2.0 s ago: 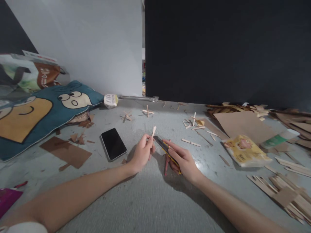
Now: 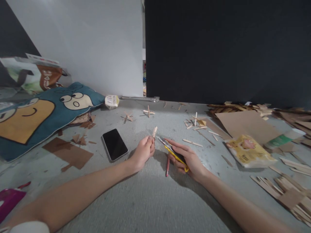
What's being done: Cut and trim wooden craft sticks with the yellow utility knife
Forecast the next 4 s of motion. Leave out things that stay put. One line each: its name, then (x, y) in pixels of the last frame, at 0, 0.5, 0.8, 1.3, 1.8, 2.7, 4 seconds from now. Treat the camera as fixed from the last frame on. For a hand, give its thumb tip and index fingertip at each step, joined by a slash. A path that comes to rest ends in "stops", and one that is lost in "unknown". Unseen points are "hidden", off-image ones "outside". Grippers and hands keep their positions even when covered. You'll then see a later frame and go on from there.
left hand: (155, 133)/(153, 144) (156, 138)/(155, 141) (158, 140)/(158, 139) (156, 140)/(156, 137) (156, 141)/(155, 137) (154, 141)/(156, 137) (155, 138)/(156, 141)
right hand: (171, 147)/(164, 140) (168, 150)/(162, 142) stops

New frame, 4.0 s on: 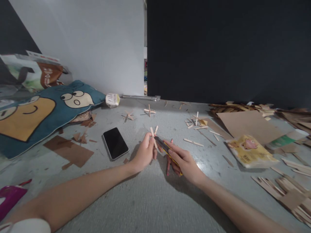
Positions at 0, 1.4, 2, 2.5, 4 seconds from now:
left hand: (155, 137)/(157, 140) (158, 139)/(155, 139) (159, 142)/(157, 138) stops
right hand: (167, 150)/(161, 142) (169, 153)/(165, 139) (169, 156)/(162, 142) (169, 157)/(161, 142) (168, 152)/(161, 142)

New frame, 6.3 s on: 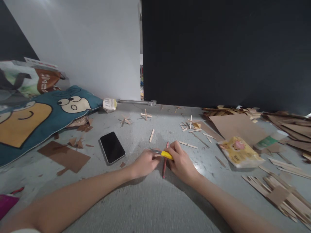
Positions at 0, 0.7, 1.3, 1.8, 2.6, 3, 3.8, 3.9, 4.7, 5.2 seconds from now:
yellow and black utility knife: (166, 155) (167, 153) (173, 150) (170, 153) (167, 153) (168, 153) (171, 151) (171, 151) (168, 149) (168, 149)
wooden craft stick: (157, 155) (158, 154) (161, 146) (160, 151) (158, 153) (158, 153) (156, 137) stops
left hand: (159, 161)/(158, 165) (160, 158)/(156, 163) (160, 146)/(160, 150) (163, 151)/(161, 157) (161, 153)/(158, 161) (161, 155)/(160, 158) (154, 141)/(155, 142) (154, 141)/(155, 142) (154, 142)/(153, 150) (155, 142)/(153, 152)
right hand: (169, 156)/(162, 154) (168, 155)/(163, 152) (170, 150)/(166, 151) (166, 151)/(164, 151) (166, 153)/(163, 153) (166, 153)/(163, 153) (166, 150)/(165, 149) (167, 150)/(165, 149) (168, 151)/(162, 148) (170, 151)/(162, 147)

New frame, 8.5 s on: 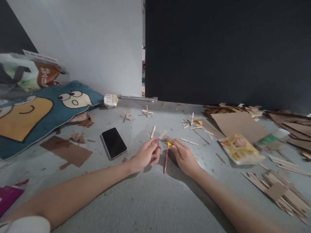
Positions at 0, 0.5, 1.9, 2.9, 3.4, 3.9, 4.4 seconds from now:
wooden craft stick: (161, 137) (161, 137) (159, 138) (162, 140) (161, 142) (162, 143) (163, 143)
left hand: (158, 138)/(157, 148) (159, 140)/(156, 149) (156, 140)/(155, 151) (159, 144)/(156, 153) (165, 147)/(159, 154) (163, 152)/(159, 155) (162, 151)/(158, 156)

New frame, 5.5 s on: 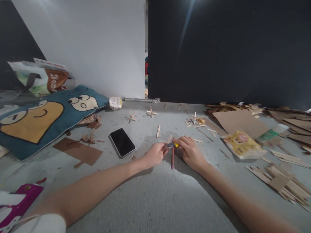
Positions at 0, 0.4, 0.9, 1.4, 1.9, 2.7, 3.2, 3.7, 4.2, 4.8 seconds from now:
wooden craft stick: (169, 142) (167, 140) (168, 141) (167, 141) (167, 139) (166, 138) (166, 137) stops
left hand: (168, 150)/(165, 152) (168, 149)/(164, 152) (167, 148)/(163, 153) (166, 151)/(164, 154) (168, 146)/(163, 151) (167, 143)/(164, 150) (167, 146)/(164, 148) (168, 142)/(163, 148) (169, 138)/(164, 148) (167, 137)/(165, 146)

